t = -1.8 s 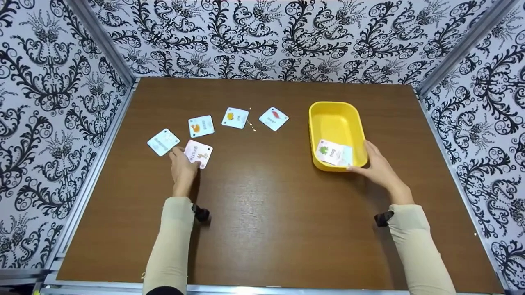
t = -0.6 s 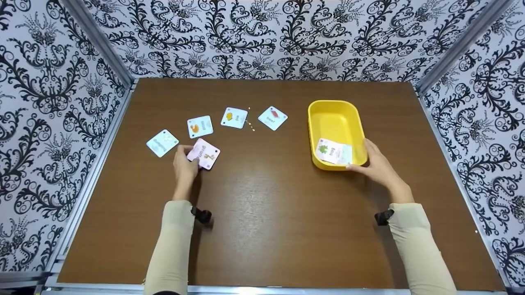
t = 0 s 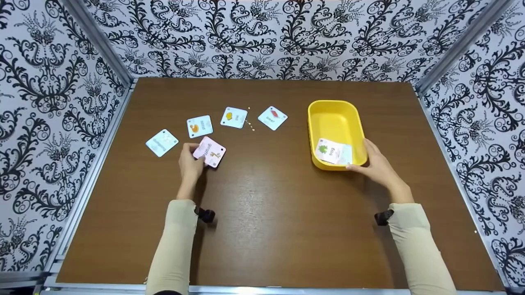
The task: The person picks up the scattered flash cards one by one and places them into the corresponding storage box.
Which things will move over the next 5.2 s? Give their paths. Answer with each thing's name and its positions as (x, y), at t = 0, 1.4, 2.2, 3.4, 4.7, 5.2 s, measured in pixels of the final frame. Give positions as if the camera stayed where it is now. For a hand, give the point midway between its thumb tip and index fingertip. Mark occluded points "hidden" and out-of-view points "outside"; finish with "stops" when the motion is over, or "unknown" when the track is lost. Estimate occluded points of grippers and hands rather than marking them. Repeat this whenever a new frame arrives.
pink giraffe flash card: (209, 152) (239, 142) (270, 141) (309, 148) (333, 151) (333, 151)
left hand: (201, 154) (231, 143) (261, 142) (302, 146) (296, 151) (266, 145)

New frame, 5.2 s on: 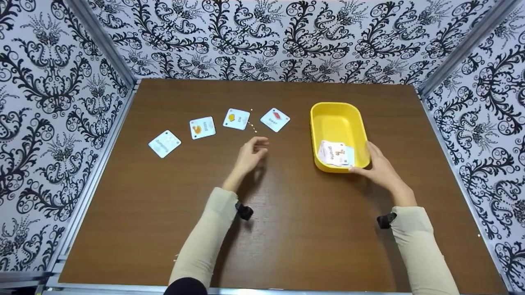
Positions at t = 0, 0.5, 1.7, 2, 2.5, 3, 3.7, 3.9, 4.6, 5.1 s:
light blue dumpling flash card: (165, 143) (165, 143) (166, 142) (166, 141) (168, 143) (170, 147) (168, 148) (167, 149) (166, 149) (176, 143)
left hand: (268, 147) (225, 141) (163, 146) (162, 148) (163, 155) (165, 155) (162, 153) (158, 153) (155, 152) (165, 147)

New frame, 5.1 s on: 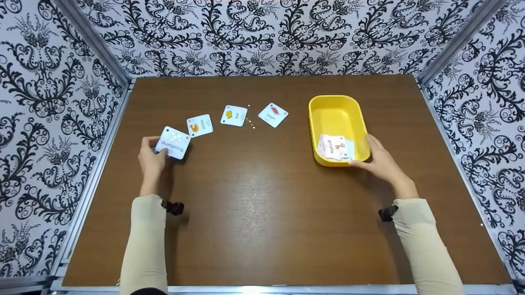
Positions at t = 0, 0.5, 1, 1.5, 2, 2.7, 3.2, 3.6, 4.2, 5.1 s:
light blue dumpling flash card: (173, 143) (191, 136) (210, 135) (229, 135) (251, 133) (280, 133) (300, 138) (313, 144) (334, 147) (334, 147)
left hand: (162, 147) (181, 139) (199, 138) (220, 137) (243, 135) (271, 134) (292, 137) (306, 140) (313, 144) (292, 143)

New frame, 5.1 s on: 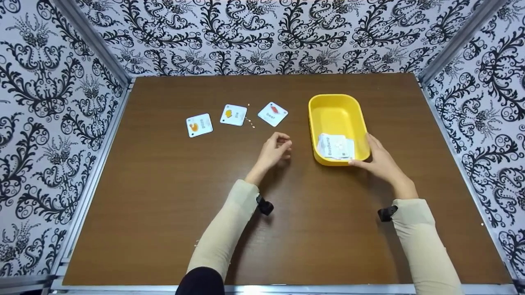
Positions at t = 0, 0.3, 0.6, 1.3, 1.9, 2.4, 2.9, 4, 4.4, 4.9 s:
left hand: (292, 143) (276, 138) (259, 135) (213, 124) (198, 129) (196, 136) (196, 137) (189, 136) (189, 136) (197, 132)

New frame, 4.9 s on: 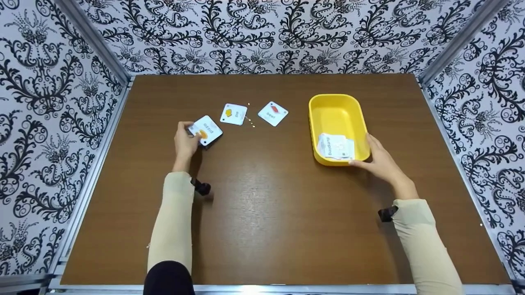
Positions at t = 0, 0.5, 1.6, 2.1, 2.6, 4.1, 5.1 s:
light blue bread flash card: (205, 130) (224, 117) (292, 126) (314, 138) (321, 144) (331, 145) (331, 145)
left hand: (197, 131) (216, 119) (284, 125) (306, 135) (314, 141) (279, 132) (241, 117)

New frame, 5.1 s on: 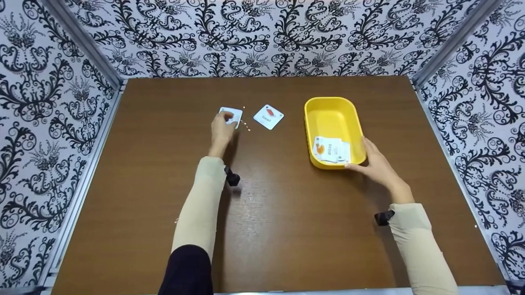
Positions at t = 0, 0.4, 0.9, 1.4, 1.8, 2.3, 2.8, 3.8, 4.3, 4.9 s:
light blue pie flash card with yellow picture: (231, 116) (229, 118) (232, 121) (233, 122) (233, 124) (234, 125) (240, 123) (267, 128) (280, 130) (301, 138)
left hand: (236, 121) (232, 125) (233, 128) (232, 128) (229, 126) (228, 126) (235, 124) (261, 127) (275, 130) (296, 137)

